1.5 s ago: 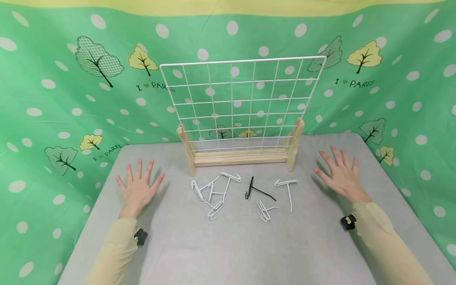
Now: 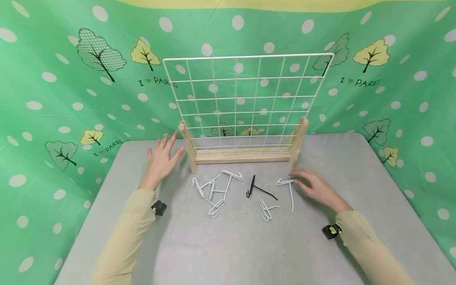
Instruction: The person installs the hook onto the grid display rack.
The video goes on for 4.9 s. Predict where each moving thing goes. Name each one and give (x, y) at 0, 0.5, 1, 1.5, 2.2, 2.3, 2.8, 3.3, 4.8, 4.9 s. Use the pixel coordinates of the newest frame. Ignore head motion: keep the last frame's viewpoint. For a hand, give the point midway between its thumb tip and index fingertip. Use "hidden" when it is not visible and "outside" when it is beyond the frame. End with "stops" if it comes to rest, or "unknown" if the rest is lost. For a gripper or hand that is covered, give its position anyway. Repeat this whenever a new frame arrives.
long white wire hook: (290, 185) (290, 185) (291, 183) (293, 174) (291, 161) (292, 158) (292, 151) (294, 142) (306, 110) (306, 108)
left hand: (175, 139) (176, 129) (175, 121) (179, 120) stops
right hand: (291, 180) (291, 183) (291, 180) (295, 171) (295, 157) (295, 155) (297, 148) (300, 139) (312, 105) (312, 104)

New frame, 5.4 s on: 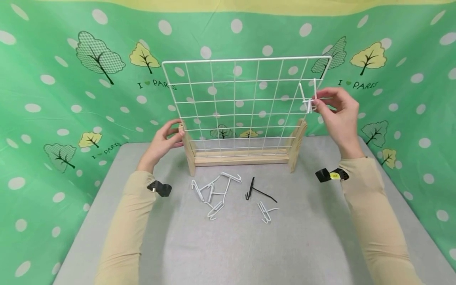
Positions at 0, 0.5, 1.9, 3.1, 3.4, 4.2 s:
right hand: (315, 95) (320, 87) (315, 94) (303, 125) (295, 134) (276, 153)

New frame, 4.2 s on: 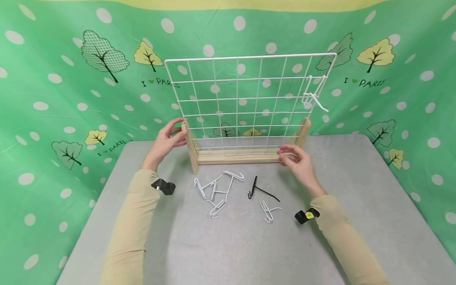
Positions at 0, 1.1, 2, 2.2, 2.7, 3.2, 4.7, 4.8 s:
short white wire hook: (269, 211) (269, 211) (269, 211) (269, 211) (267, 211) (264, 211) (258, 202) (258, 200)
right hand: (279, 152) (263, 183) (258, 201) (258, 203) (259, 209) (259, 210) (259, 201) (260, 199)

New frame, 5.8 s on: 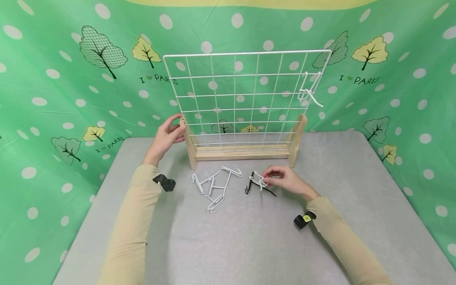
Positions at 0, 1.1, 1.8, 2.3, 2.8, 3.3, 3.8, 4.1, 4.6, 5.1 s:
short white wire hook: (260, 181) (267, 159) (269, 151) (272, 145) (274, 140) (275, 137) (274, 137) (274, 139) stops
right hand: (262, 181) (270, 160) (273, 150) (276, 146) (277, 140) (276, 137) (277, 137) (276, 139) (276, 142) (275, 148)

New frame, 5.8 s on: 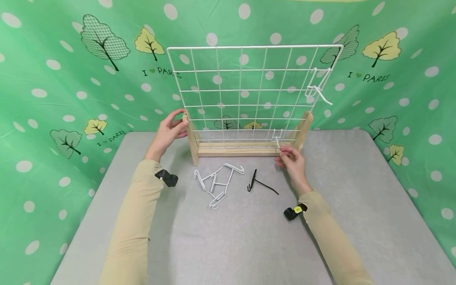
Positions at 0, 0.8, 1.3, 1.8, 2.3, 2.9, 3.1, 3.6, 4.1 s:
right hand: (278, 152) (272, 159) (265, 163) (257, 167) (251, 172) (250, 177) stops

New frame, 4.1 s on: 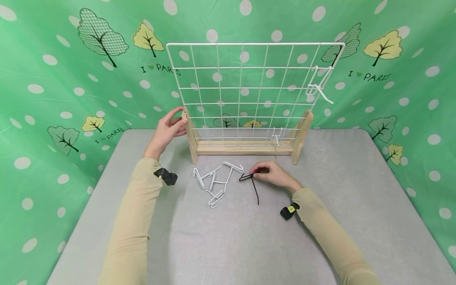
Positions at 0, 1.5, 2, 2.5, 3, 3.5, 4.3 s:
black wire hook: (252, 178) (249, 174) (249, 173) (253, 170) (256, 166) (258, 161) (260, 149)
right hand: (250, 176) (251, 172) (251, 171) (254, 168) (258, 164) (260, 158) (263, 147)

